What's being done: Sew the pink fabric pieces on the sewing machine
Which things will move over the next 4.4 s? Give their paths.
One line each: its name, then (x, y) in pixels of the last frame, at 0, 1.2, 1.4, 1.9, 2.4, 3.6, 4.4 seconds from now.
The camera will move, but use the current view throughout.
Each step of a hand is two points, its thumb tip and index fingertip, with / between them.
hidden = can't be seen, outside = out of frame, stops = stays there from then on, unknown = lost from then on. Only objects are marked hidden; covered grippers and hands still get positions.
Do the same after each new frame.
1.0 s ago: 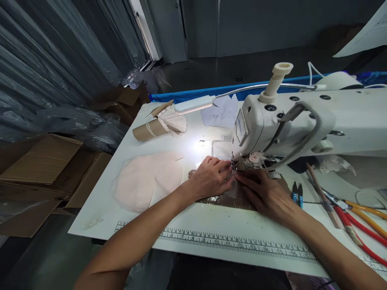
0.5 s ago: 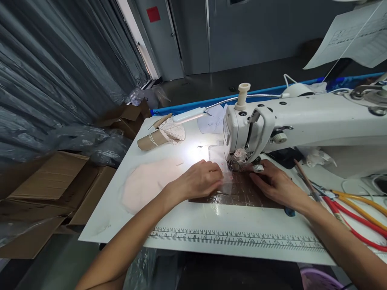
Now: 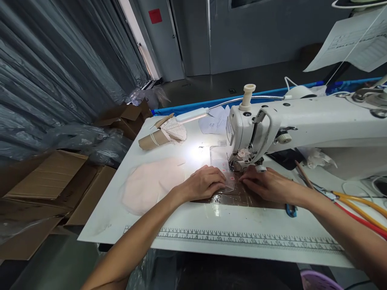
left hand: (225, 186)/(226, 187) (230, 185)/(233, 185) (229, 189)/(230, 188) (229, 191)/(228, 191) (229, 192)/(228, 195) (229, 194)/(227, 195) (229, 205)/(226, 199)
right hand: (245, 181)/(239, 183) (244, 195)/(229, 191) (247, 186)/(236, 190) (245, 184)/(232, 177) (243, 183)/(231, 174) (244, 184)/(230, 180) (245, 186)/(232, 181)

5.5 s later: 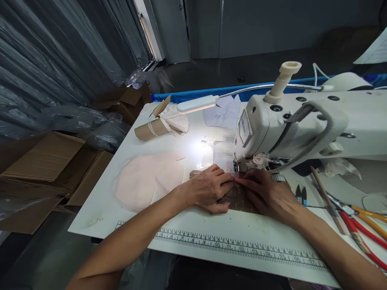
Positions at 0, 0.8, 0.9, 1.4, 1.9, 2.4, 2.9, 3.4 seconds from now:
left hand: (231, 204)/(233, 188) (234, 182)/(236, 182) (235, 181)/(234, 181) (235, 182)/(233, 182) (233, 190)/(235, 185) (233, 193)/(234, 185) (232, 192)/(234, 178) (233, 191)/(233, 172)
right hand: (249, 189)/(235, 179) (263, 179)/(260, 185) (263, 181)/(256, 187) unknown

